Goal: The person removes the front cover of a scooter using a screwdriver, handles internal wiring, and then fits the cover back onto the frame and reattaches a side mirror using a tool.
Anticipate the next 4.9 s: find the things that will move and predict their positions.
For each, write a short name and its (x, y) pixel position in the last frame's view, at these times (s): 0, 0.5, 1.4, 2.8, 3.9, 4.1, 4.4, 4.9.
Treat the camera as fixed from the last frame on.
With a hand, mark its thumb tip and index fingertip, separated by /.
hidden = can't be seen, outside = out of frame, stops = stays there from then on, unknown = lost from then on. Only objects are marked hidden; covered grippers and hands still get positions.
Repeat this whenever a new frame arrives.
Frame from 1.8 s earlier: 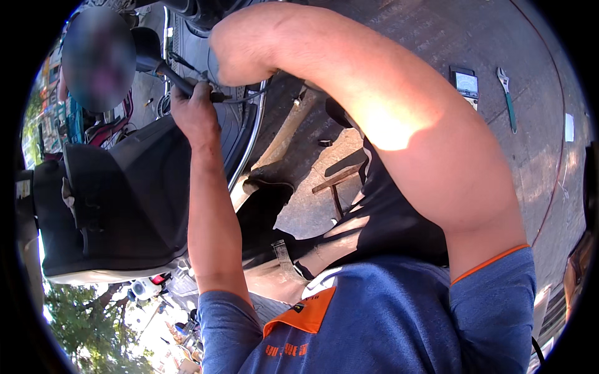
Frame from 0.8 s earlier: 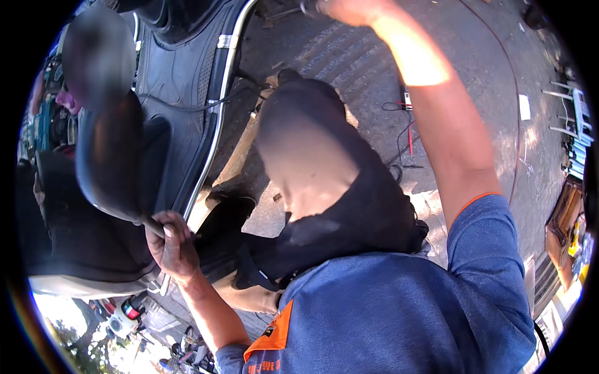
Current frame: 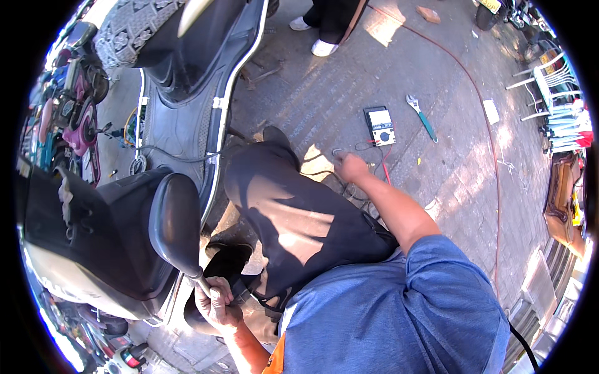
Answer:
black scooter side mirror: (178, 234) (163, 239) hidden hidden hidden hidden hidden hidden
yellow-handled screwdriver: (339, 156) (348, 180) stops
left hand: (215, 290)/(217, 285) (215, 332)/(197, 290) unknown
right hand: (341, 167)/(341, 160) (211, 343)/(181, 321) unknown

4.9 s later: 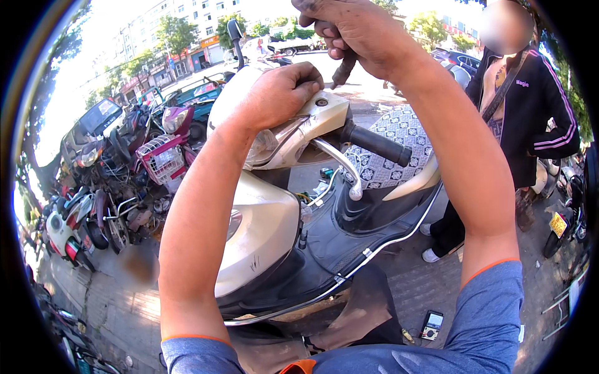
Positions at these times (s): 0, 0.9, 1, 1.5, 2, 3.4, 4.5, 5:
black scooter side mirror: (344, 51) (321, 51) (325, 51) (328, 57) (333, 61) (325, 62) (318, 66) (325, 70)
right hand: outside/(306, 25) (314, 15)/(313, 21) (321, 18)/(319, 23) (337, 25)/(338, 28) (320, 39)/(328, 42) (330, 36)/(322, 37) (289, 45)/(299, 62) (321, 40)/(324, 47)

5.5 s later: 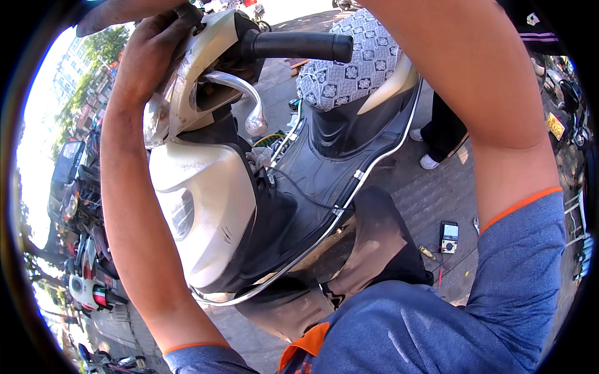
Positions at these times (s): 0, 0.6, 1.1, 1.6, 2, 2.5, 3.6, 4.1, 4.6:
black scooter side mirror: (187, 13) outside outside outside (67, 50) outside hidden hidden hidden
left hand: (181, 21)/(190, 19) (184, 20)/(194, 13) (189, 25)/(195, 20) (186, 24)/(191, 21) (188, 24)/(193, 13) (187, 24)/(191, 19) (192, 24)/(196, 21) (197, 18)/(204, 14) (200, 16)/(207, 12)
right hand: (126, 7)/outside outside (96, 12)/outside outside (115, 12)/(132, 13) (100, 21)/(114, 16) (125, 3)/(128, 5) outside outside

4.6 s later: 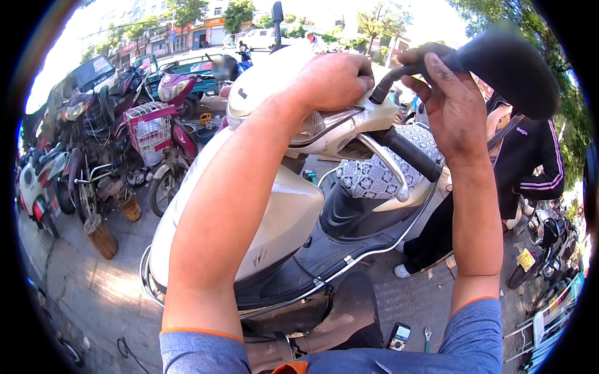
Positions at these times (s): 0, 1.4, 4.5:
black scooter side mirror: (496, 65) (391, 32) (394, 236)
left hand: (367, 83)/(364, 80) (350, 69)/(348, 65) (160, 324)/(180, 285)
right hand: (429, 52)/(415, 48) (398, 20)/(390, 26) (408, 268)/(408, 249)

